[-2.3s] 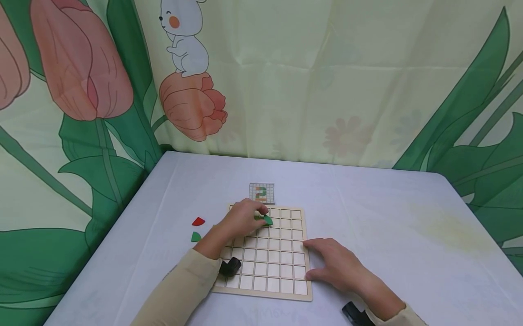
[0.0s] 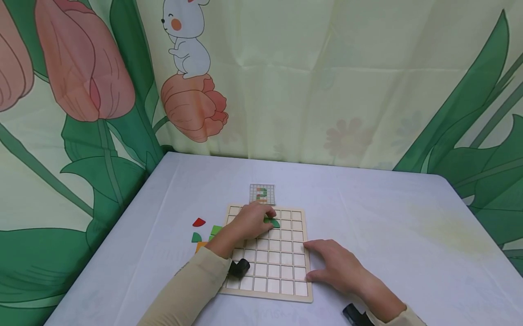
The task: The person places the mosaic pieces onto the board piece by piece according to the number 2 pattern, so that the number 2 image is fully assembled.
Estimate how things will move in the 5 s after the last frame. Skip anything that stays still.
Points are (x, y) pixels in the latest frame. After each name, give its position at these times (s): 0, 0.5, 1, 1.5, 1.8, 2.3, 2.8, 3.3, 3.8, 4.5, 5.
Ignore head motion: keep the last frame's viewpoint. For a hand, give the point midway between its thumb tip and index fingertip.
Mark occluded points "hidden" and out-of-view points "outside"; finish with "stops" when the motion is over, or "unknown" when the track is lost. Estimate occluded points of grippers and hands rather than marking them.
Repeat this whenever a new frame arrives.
left hand: (277, 222) (275, 221) (268, 216) (257, 213) (249, 215) (235, 218) (222, 223) (215, 228) stops

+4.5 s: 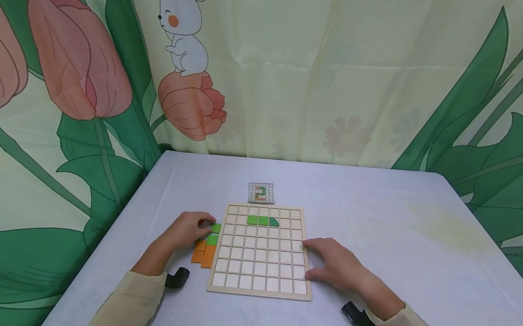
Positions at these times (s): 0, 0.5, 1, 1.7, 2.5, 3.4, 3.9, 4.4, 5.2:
light green square tile: (216, 228) (216, 227) (216, 224) (237, 221) (254, 229) (266, 232) (268, 232) stops
left hand: (215, 228) (214, 228) (215, 225) (237, 223) (255, 230) (268, 232) (270, 233) stops

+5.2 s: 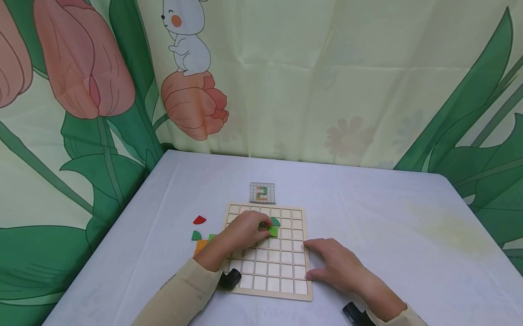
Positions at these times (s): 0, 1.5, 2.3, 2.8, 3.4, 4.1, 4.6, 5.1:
left hand: (274, 232) (276, 233) (276, 232) (276, 233) (271, 229) (237, 220) (216, 216) (206, 217)

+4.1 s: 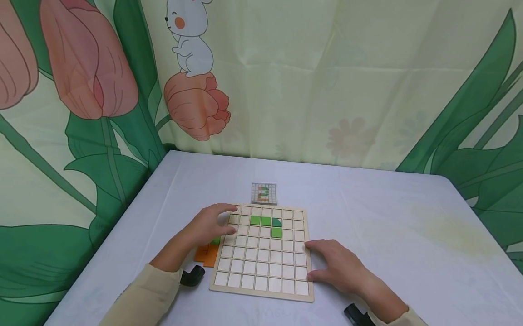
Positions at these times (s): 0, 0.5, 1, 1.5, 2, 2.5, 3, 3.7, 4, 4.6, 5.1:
red quarter-circle tile: (202, 220) (202, 220) (202, 220) (202, 220) (204, 219) (203, 220) (207, 218) (232, 219) (240, 220) (255, 224) (266, 231)
left hand: (239, 221) (218, 216) (207, 217) (204, 221) (205, 222) (204, 223) (208, 220) (232, 220) (242, 222) (255, 227) (267, 234)

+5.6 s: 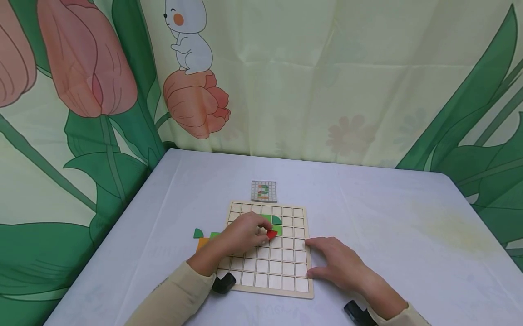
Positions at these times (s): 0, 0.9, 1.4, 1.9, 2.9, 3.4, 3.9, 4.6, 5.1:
left hand: (273, 236) (277, 241) (277, 242) (278, 243) (286, 232) (286, 233) (281, 229) (257, 219) (236, 222)

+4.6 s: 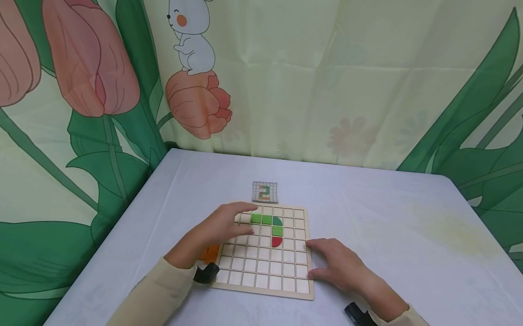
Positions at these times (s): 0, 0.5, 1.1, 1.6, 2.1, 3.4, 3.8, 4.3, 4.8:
light green square tile: (216, 237) (216, 237) (216, 237) (216, 237) (216, 237) (217, 235) (222, 232) (238, 229) (256, 234)
left hand: (258, 220) (237, 222) (219, 229) (212, 235) (215, 235) (217, 236) (222, 232) (238, 231) (257, 235)

